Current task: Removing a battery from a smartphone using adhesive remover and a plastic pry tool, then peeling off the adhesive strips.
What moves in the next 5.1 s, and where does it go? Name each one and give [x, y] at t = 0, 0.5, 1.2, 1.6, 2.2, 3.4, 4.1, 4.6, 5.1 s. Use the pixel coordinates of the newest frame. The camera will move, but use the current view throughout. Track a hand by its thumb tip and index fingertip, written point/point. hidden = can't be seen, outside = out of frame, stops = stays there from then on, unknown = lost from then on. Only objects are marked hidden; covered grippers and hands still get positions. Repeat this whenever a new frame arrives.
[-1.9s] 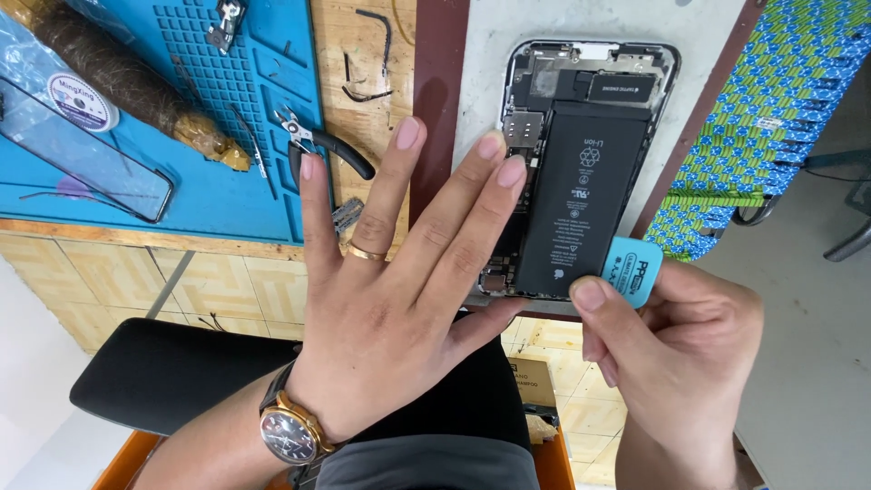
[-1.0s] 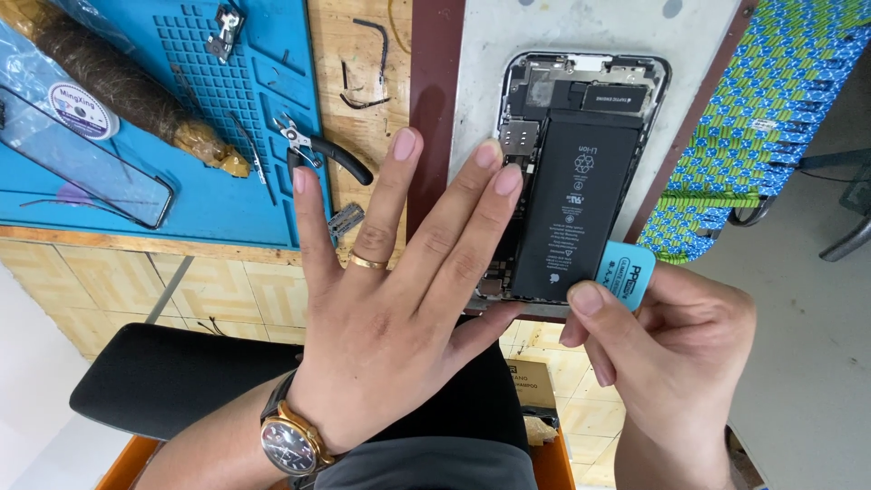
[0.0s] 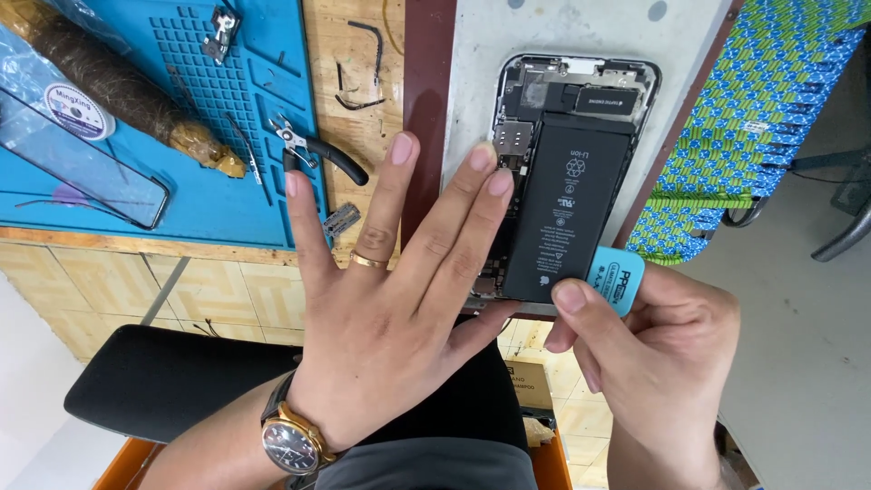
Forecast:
black smartphone battery: [566, 211] [566, 214] [566, 212] [575, 217] [577, 211] [523, 206] [591, 218] [593, 215] [586, 220]
light blue pry tool: [615, 279] [616, 279] [617, 279] [643, 286] [640, 296] [674, 322] [560, 312] stops
left hand: [531, 287]/[504, 175] [528, 290]/[501, 176] [531, 290]/[504, 178] [545, 313]/[506, 179] [533, 255]/[548, 261] [444, 168]/[450, 184] [530, 254]/[541, 273] [521, 260]/[557, 279] [509, 257]/[532, 285]
right hand: [563, 284]/[566, 326] [569, 287]/[571, 324] [565, 280]/[563, 316] [623, 305]/[587, 307] [652, 306]/[599, 330] [675, 326]/[627, 320] [563, 316]/[574, 326] [568, 310]/[565, 319] [566, 310]/[569, 324]

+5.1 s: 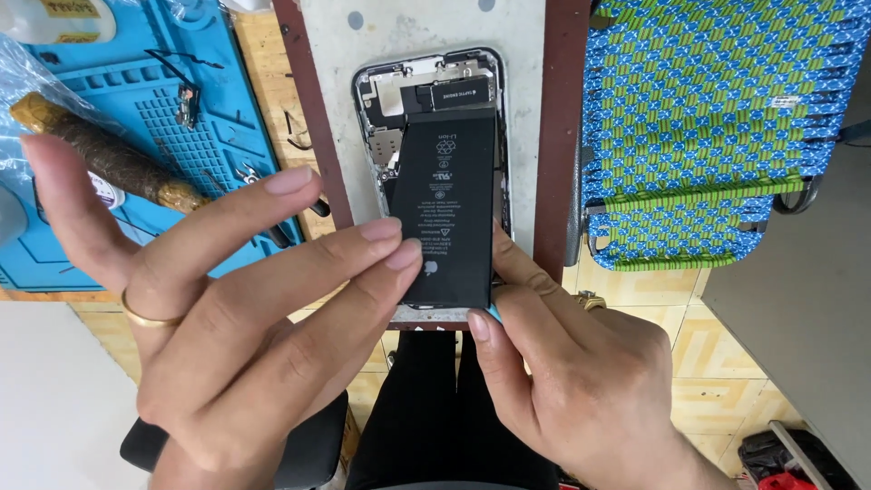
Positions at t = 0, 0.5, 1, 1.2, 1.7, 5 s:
black smartphone battery: [446, 210] [441, 174] [448, 104] [459, 153] [439, 224] hidden
light blue pry tool: [493, 312] [479, 300] [479, 303] [479, 301] hidden hidden
translucent adhesive remover bottle with yellow label: [57, 19] [57, 19] [57, 19] [57, 19] [57, 19] [609, 302]
left hand: [377, 256]/[411, 282] [362, 224]/[399, 202] [422, 143]/[410, 95] [399, 124]/[444, 104] [389, 163]/[420, 176] unknown
right hand: [490, 310]/[505, 326] [490, 313]/[505, 321] [488, 313]/[495, 308] [488, 311]/[495, 306] [490, 323]/[486, 294] [580, 261]/[623, 213]

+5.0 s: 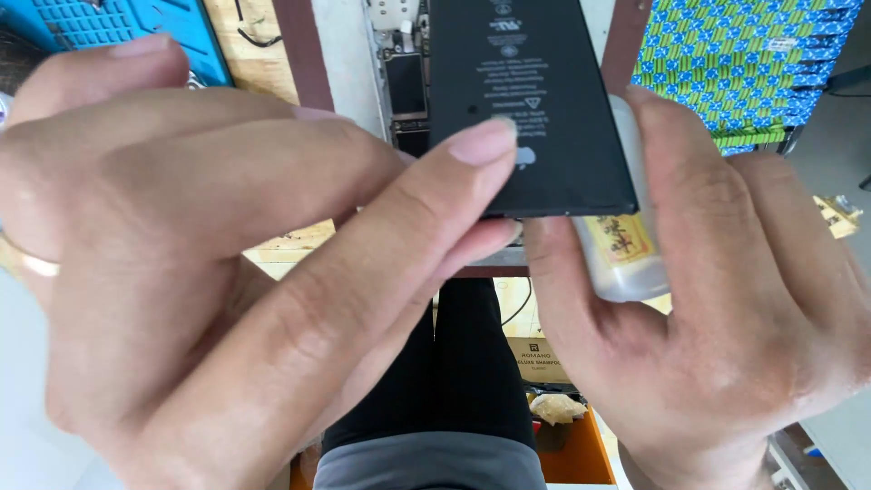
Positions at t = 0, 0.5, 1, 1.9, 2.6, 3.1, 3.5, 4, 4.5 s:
black smartphone battery: hidden hidden [483, 56] [465, 86] [437, 102] [406, 146] [385, 63] [468, 77] [504, 109]
light blue pry tool: hidden hidden hidden outside hidden hidden hidden [646, 208] [646, 210]
translucent adhesive remover bottle with yellow label: [619, 218] [602, 248] [627, 239] outside outside outside outside outside outside
right hand: [576, 174]/[635, 110] [569, 184]/[626, 127] [560, 196]/[621, 134] outside outside outside outside [523, 178]/[595, 67] [522, 187]/[582, 119]

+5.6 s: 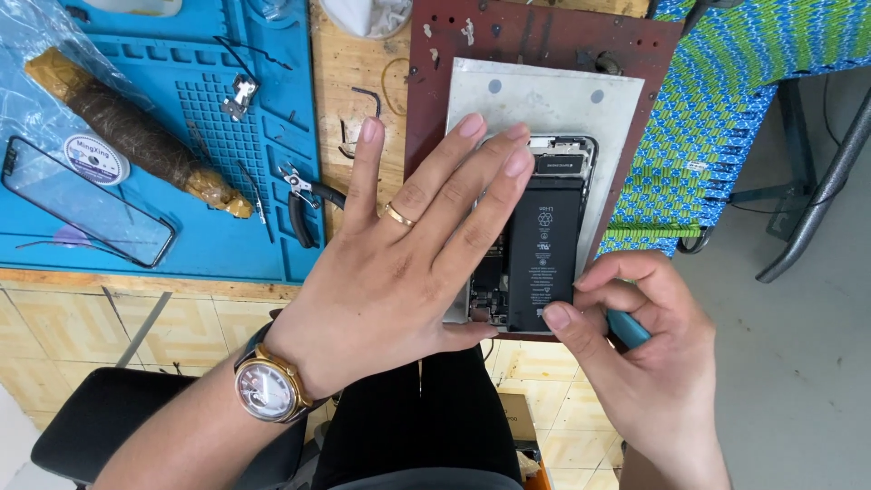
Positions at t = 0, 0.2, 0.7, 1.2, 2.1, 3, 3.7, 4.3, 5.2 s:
light blue pry tool: [627, 328] [637, 324] [631, 325] [648, 332] [628, 314] [627, 312] [615, 310] [611, 308] [606, 304]
left hand: [488, 327]/[521, 159] [487, 330]/[519, 159] [527, 384]/[526, 164] [481, 257]/[511, 193] [454, 221]/[508, 185] [482, 255]/[509, 196] [520, 265]/[522, 196] [514, 270]/[522, 191] [509, 279]/[517, 199]
right hand: [554, 308]/[591, 289] [563, 301]/[598, 283] [559, 305]/[591, 281] [604, 306]/[589, 273] [559, 280]/[588, 235] [560, 284]/[592, 244] [560, 289]/[589, 257] [562, 295]/[581, 260] [564, 294]/[582, 243]

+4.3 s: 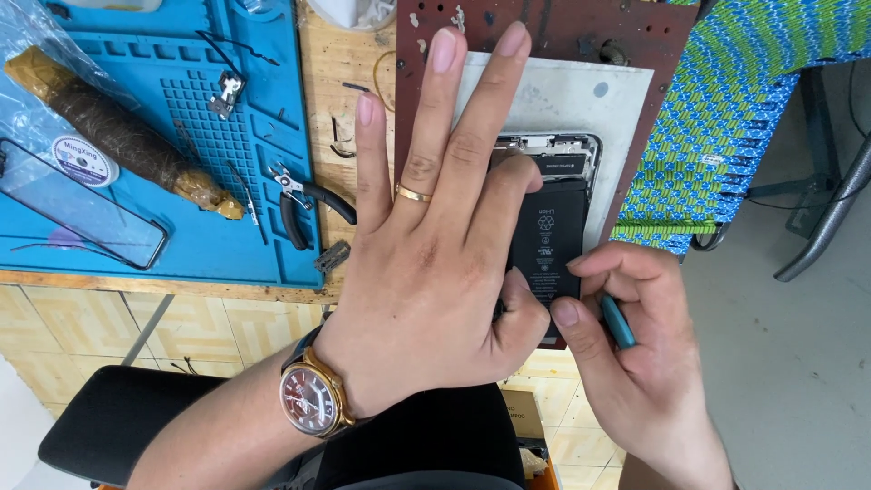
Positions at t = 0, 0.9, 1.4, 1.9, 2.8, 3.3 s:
black smartphone battery: [547, 259] [545, 262] [543, 262] [540, 263] [559, 270] [585, 274]
light blue pry tool: [616, 321] [611, 317] [611, 318] [615, 316] [656, 317] hidden
left hand: [511, 285]/[521, 200] [506, 294]/[515, 208] [507, 293]/[510, 211] [505, 298]/[506, 216] [484, 328]/[509, 214] [474, 317]/[511, 217]
right hand: [565, 306]/[585, 269] [567, 306]/[586, 252] [562, 306]/[593, 199] [563, 308]/[590, 194] [601, 283]/[594, 191] [652, 291]/[619, 216]

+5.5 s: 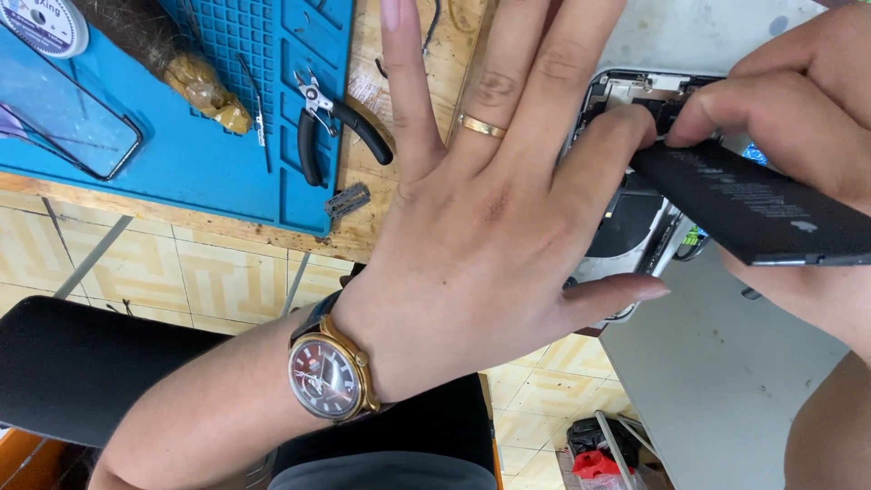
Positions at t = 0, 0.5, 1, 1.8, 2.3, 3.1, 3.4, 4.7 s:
black smartphone battery: hidden [747, 217] [746, 242] [713, 246] [706, 251] [740, 264] [741, 270] [702, 279]
left hand: [649, 275]/[611, 136] [660, 252]/[602, 139] [654, 234]/[586, 164] [638, 236]/[591, 182] [566, 241]/[597, 184] [601, 123]/[597, 165] [587, 148]/[591, 168] [660, 95]/[633, 198]

